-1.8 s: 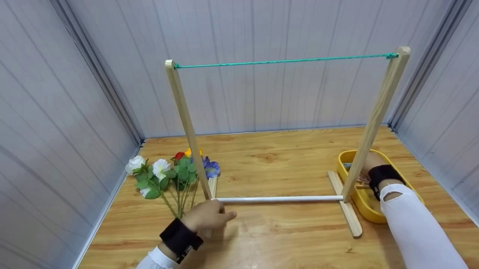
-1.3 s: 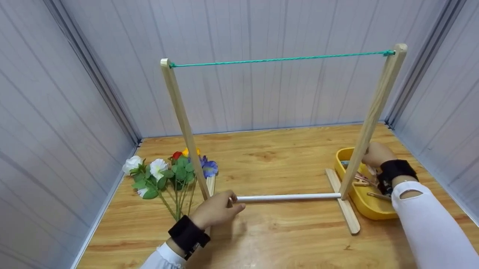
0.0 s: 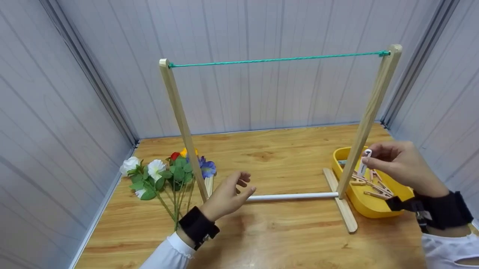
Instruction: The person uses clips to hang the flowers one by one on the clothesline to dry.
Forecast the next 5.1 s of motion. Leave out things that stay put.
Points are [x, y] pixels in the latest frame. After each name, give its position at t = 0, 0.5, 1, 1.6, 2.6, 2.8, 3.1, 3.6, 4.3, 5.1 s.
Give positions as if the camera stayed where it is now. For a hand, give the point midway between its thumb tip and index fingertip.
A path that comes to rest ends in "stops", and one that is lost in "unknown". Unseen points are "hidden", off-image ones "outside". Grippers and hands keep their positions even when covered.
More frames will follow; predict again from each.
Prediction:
white clothespin: [365, 161] [325, 170] [293, 176] [281, 181] [276, 187] [276, 187] [275, 186] [279, 186] [279, 189] [281, 193]
left hand: [251, 180] [261, 180] [273, 182] [276, 185] [268, 189] [268, 189] [268, 186] [244, 180] [187, 171] [177, 195]
right hand: [362, 159] [327, 167] [298, 174] [285, 181] [275, 185] [276, 186] [278, 187] [282, 189] [283, 192] [283, 195]

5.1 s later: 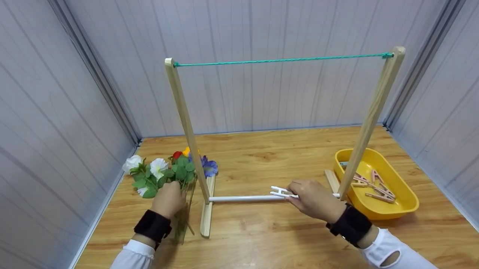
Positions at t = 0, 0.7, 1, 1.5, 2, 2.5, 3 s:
orange artificial flower: [183, 179] [183, 179] [182, 177] [181, 172] [174, 160] [167, 152] hidden
left hand: [179, 194] [181, 196] [182, 185] [184, 177] [176, 158] [159, 147] unknown

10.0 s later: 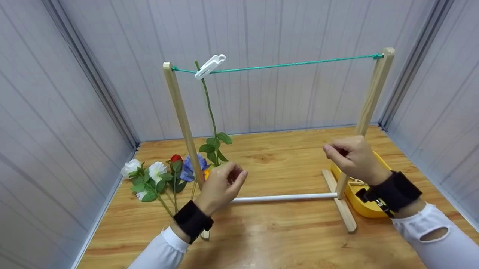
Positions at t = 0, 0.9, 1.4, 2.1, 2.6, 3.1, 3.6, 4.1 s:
beige clothespin: [357, 182] [357, 182] [357, 182] hidden hidden [369, 176] [365, 188] [333, 182]
left hand: [243, 173] [250, 181] [254, 188] [258, 193] [257, 193] [256, 190] [259, 188] [262, 185]
right hand: [327, 153] [364, 143] [346, 169] [339, 175] [343, 176] [362, 172] [359, 184] [336, 180]

